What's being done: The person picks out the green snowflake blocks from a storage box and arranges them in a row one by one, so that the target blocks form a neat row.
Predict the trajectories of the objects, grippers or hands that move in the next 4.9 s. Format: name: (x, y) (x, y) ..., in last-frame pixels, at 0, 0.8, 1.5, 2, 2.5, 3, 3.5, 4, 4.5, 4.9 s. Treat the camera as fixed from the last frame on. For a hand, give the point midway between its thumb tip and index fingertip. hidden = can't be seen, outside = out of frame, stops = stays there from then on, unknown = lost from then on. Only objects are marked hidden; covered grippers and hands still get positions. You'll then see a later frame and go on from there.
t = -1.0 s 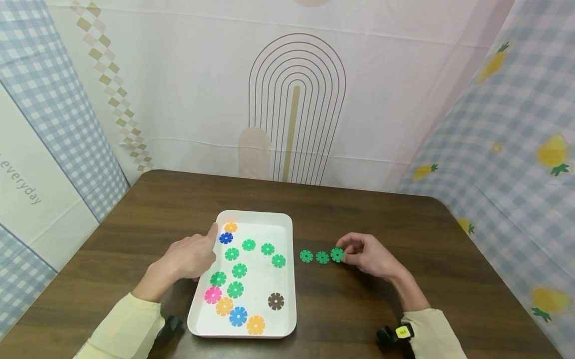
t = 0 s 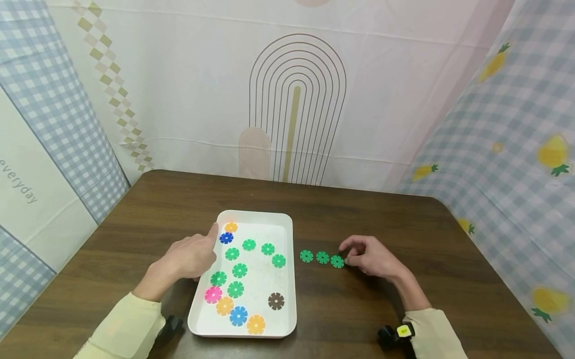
right hand: (345, 256) (319, 244) (290, 252) (282, 257) (281, 261) (280, 261) (281, 256) (279, 257) (277, 259) (276, 261)

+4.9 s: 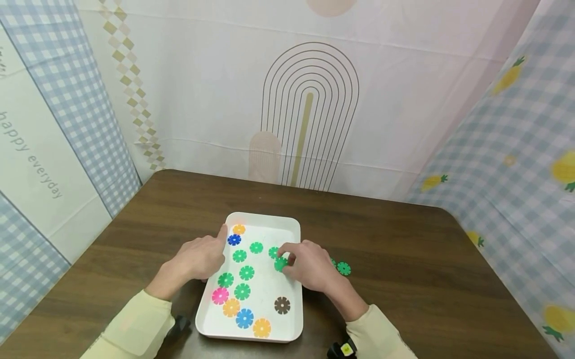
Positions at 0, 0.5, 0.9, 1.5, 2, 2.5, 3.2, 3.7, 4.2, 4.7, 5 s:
green snowflake block: (281, 264) (280, 264) (280, 262) (283, 256) (290, 252) (302, 252) (322, 249) (336, 252) (345, 254) (350, 256) (354, 259)
right hand: (282, 264) (283, 265) (282, 262) (286, 255) (294, 252) (306, 251) (327, 250) (340, 252) (349, 253) (355, 255) (358, 258)

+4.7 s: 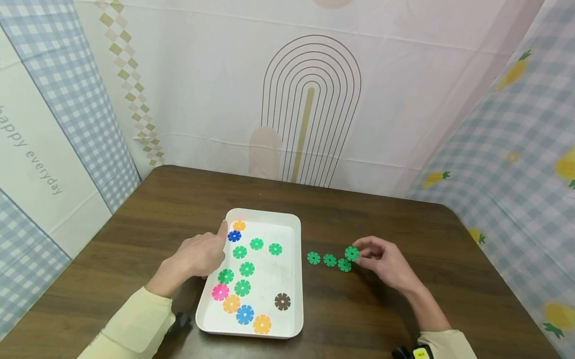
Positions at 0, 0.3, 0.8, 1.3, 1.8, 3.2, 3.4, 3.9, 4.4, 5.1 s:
green snowflake block: (351, 253) (355, 256) (359, 261) (360, 265) stops
right hand: (356, 253) (359, 256) (363, 259) (363, 263) (363, 264) (341, 249) (328, 249) (296, 252) (267, 262) (250, 277)

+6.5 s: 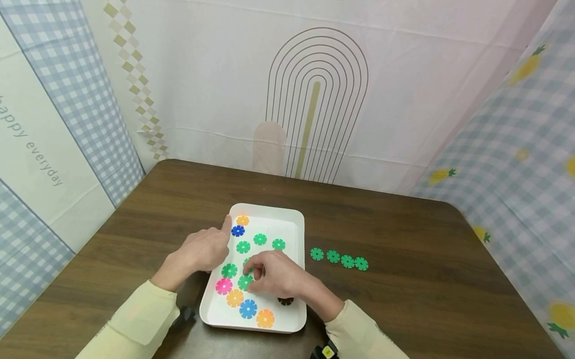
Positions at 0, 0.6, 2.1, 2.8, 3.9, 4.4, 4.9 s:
green snowflake block: (245, 282) (246, 283) (252, 266) (271, 254) (345, 245) (370, 250) (377, 261)
right hand: (248, 283) (249, 282) (255, 268) (274, 255) (349, 246) (373, 252) (381, 259)

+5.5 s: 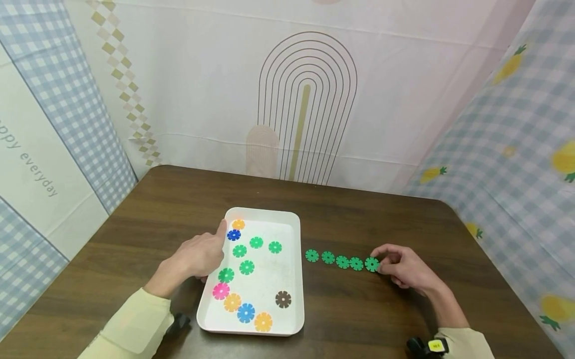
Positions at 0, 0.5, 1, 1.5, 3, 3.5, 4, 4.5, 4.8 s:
right hand: (376, 262) (376, 262) (369, 251) (328, 243) (279, 247) stops

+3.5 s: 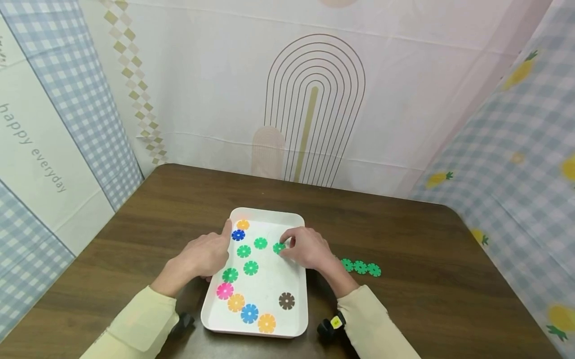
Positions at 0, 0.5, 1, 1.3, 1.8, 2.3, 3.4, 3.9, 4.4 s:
green snowflake block: (279, 248) (282, 250) (283, 251) (283, 251) (285, 247) (289, 241) (311, 241) (321, 240) (340, 240)
right hand: (282, 249) (285, 250) (286, 250) (286, 250) (288, 245) (293, 240) (316, 240) (327, 240) (345, 240)

